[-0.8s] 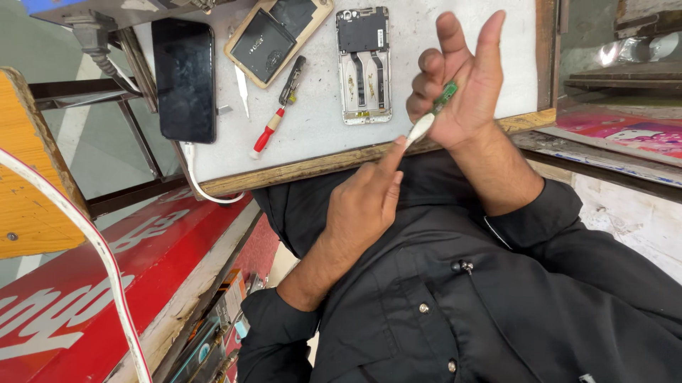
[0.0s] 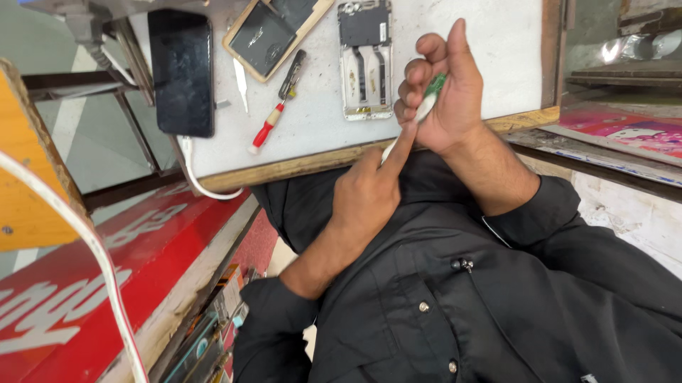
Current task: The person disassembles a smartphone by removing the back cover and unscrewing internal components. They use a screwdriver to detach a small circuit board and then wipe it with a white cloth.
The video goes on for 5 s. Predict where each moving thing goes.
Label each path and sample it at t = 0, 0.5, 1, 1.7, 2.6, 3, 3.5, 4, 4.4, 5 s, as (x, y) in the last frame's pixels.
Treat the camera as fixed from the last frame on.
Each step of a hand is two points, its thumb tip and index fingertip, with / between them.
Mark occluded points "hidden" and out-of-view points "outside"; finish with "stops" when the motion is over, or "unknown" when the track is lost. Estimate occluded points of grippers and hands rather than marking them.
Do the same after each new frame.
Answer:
white toothbrush: (407, 131) (416, 127) (411, 121) (415, 125) (383, 146) (427, 112) (398, 126) (416, 124) (424, 126) (409, 110)
small green circuit board: (433, 91) (448, 86) (445, 92) (440, 100) (457, 83) (433, 98) (432, 107) (442, 108) (454, 93) (518, 68)
left hand: (389, 162)/(415, 122) (397, 162)/(423, 120) (396, 162)/(423, 122) (395, 162)/(424, 119) (393, 168)/(380, 133) (424, 136)/(413, 107) (391, 154)/(402, 111) (404, 161)/(425, 121) (407, 162)/(431, 120) (409, 140)/(413, 92)
right hand: (467, 28)/(431, 58) (498, 23)/(442, 54) (481, 35)/(416, 66) (488, 27)/(419, 45) (518, 13)/(474, 20) (483, 43)/(423, 58) (477, 42)/(432, 50) (484, 38)/(441, 23) (494, 35)/(450, 24) (578, 9)/(548, 19)

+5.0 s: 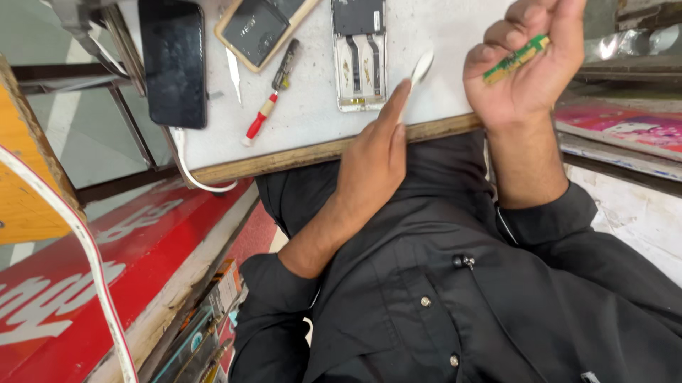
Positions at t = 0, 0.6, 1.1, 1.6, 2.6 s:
white toothbrush: (405, 101) (437, 27) stops
small green circuit board: (516, 59) (450, 85) (375, 108) (371, 108) (371, 114)
left hand: (405, 132)/(409, 83) (437, 113)/(428, 93) (351, 116)/(357, 106) (342, 115)/(349, 106) (364, 122)/(362, 111)
right hand: outside/(547, 7) (493, 24)/(461, 17) (396, 101)/(390, 85) (387, 111)/(387, 93) (380, 114)/(381, 106)

